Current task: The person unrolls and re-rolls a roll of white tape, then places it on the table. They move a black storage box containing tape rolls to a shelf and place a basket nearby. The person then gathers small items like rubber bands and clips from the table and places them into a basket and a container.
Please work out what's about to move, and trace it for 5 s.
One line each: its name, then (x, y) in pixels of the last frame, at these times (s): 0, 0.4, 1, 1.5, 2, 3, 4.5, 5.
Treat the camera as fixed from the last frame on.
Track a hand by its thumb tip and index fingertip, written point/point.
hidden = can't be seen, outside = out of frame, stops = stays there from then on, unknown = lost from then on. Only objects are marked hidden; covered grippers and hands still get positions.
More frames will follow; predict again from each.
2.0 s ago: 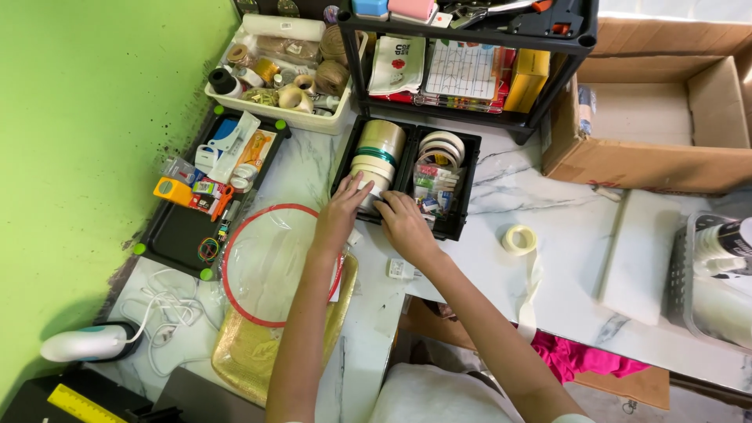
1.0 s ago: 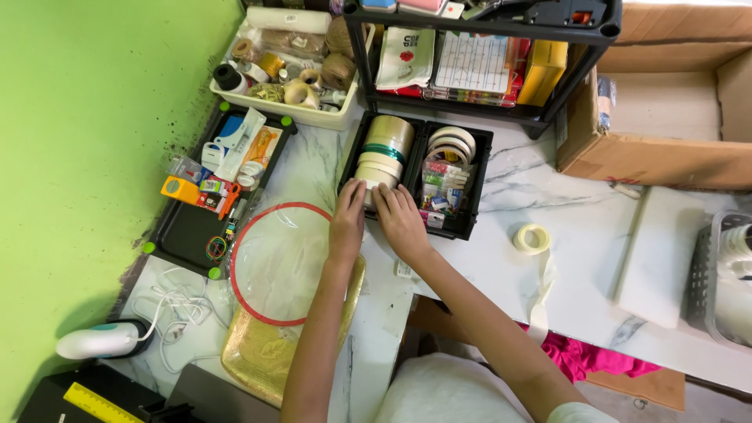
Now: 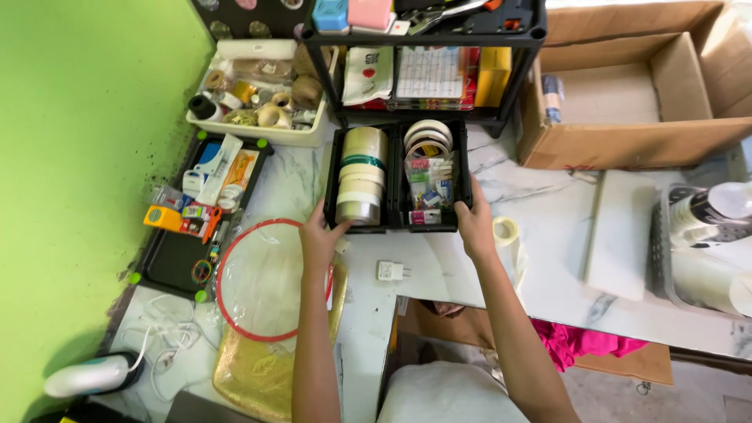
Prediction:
black storage box of tape rolls: (397, 176) (495, 205) outside outside outside outside outside outside
left hand: (352, 219)/(330, 194) (422, 250)/(394, 215) (700, 333)/(683, 272) outside outside outside outside outside
right hand: (459, 207)/(467, 173) (561, 255)/(573, 213) outside outside outside outside outside outside

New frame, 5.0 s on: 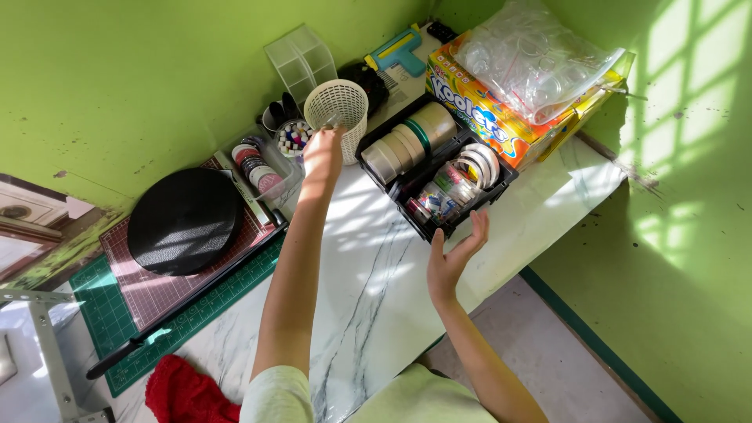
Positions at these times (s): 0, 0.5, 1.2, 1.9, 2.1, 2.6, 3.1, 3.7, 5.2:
cream mesh basket: (337, 119) (328, 122) (304, 133) (304, 133) (304, 133) hidden hidden hidden hidden
red cloth: (186, 394) (186, 394) (186, 394) (186, 394) (186, 394) outside outside outside outside
left hand: (335, 139)/(342, 127) (330, 140)/(332, 132) (303, 180)/(285, 162) (238, 422)/(227, 413) outside outside outside outside outside
right hand: (439, 229)/(474, 211) (385, 232)/(390, 211) (370, 249)/(368, 224) (257, 389)/(236, 369) outside outside outside outside outside

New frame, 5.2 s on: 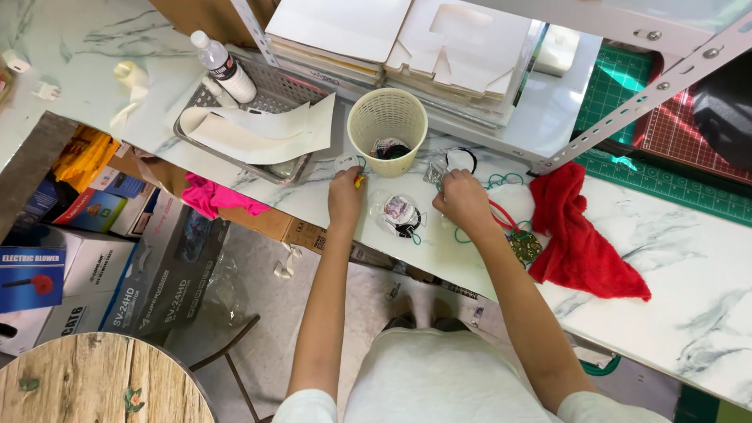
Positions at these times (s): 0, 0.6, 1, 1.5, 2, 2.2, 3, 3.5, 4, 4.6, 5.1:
bunch of colorful elastic bands: (357, 180) (373, 205) (370, 216) (417, 234) (424, 230) (423, 231) (459, 235) (467, 219) (496, 253) (490, 247) (478, 243)
left hand: (365, 177)/(361, 166) (374, 184)/(386, 186) (372, 200)/(371, 207) (424, 221)/(431, 212) (437, 214)/(446, 216) (439, 216)/(445, 215) (477, 231)/(480, 227) (482, 211)/(476, 217) (498, 254)/(501, 230) (495, 254)/(494, 242) (480, 230)/(488, 230)
right hand: (443, 194)/(448, 190) (413, 210)/(418, 202) (408, 231)/(404, 219) (438, 233)/(444, 227) (475, 241)/(480, 237) (478, 247)/(481, 245) (483, 248)/(490, 244) (523, 253)/(528, 242) (540, 270)/(548, 262) (522, 292)/(530, 289) (510, 281)/(519, 279)

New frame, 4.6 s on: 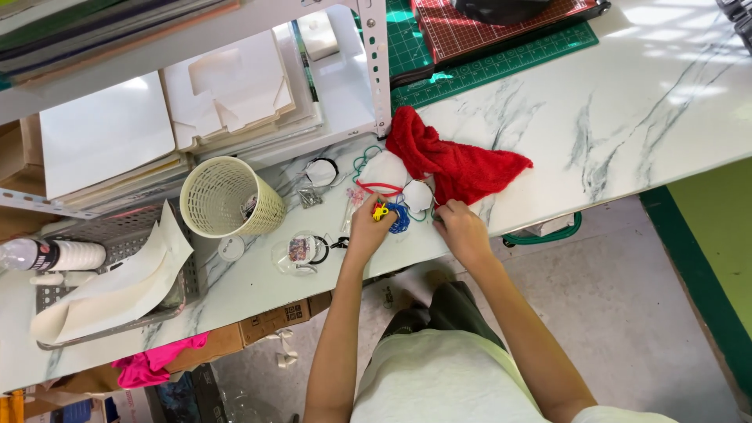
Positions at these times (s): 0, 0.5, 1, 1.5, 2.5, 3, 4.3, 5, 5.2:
bunch of colorful elastic bands: (385, 214) (375, 218) (368, 217) (354, 225) (358, 211) (346, 215) (351, 205) (383, 197) (423, 183)
left hand: (394, 215)/(386, 207) (369, 207)/(375, 202) (372, 204)/(366, 203) (353, 209)/(349, 213) (362, 208)/(357, 193) (348, 216)/(340, 196) (360, 192)/(359, 188) (376, 179)/(384, 178) (408, 161)/(424, 168)
right hand: (436, 223)/(439, 217) (421, 225)/(424, 217) (419, 229)/(421, 222) (374, 204)/(369, 199) (388, 188)/(387, 185) (384, 182)/(378, 163) (380, 175)/(381, 166) (391, 184)/(393, 175) (434, 165)/(440, 158)

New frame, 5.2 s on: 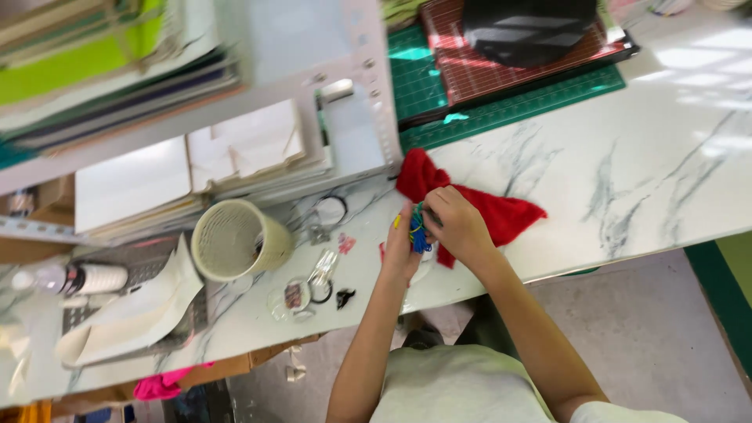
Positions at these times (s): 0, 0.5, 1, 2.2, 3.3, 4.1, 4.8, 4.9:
bunch of colorful elastic bands: (417, 229) (555, 136) outside outside outside outside outside outside
left hand: (404, 205)/(420, 212) (528, 128)/(543, 127) outside outside outside outside outside outside
right hand: (426, 215)/(431, 209) (555, 140)/(569, 106) outside (554, 21)/(556, 8) outside (577, 33)/(566, 13) (575, 9)/outside (570, 27)/(563, 26)

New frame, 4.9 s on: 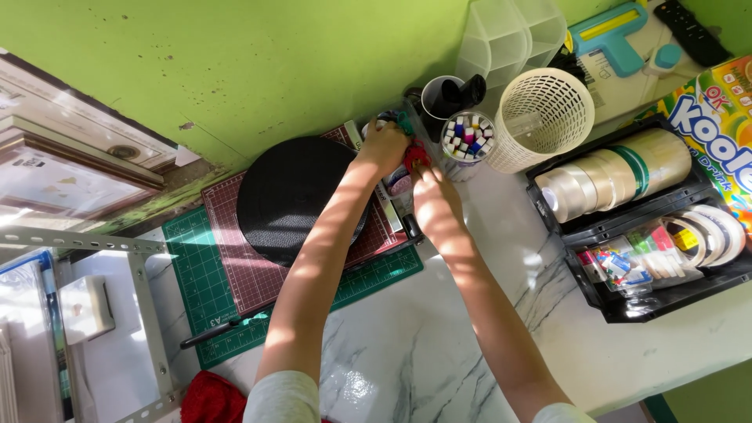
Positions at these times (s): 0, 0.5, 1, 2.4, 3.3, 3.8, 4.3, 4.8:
bunch of colorful elastic bands: (410, 141) (432, 150) (432, 150) hidden hidden hidden hidden hidden
left hand: (398, 148)/(405, 147) (421, 169)/(433, 160) (333, 358)/(332, 327) outside outside outside outside outside
right hand: (425, 196)/(421, 189) (436, 212)/(436, 191) (362, 348)/(338, 332) (249, 405)/(219, 397) outside outside outside outside

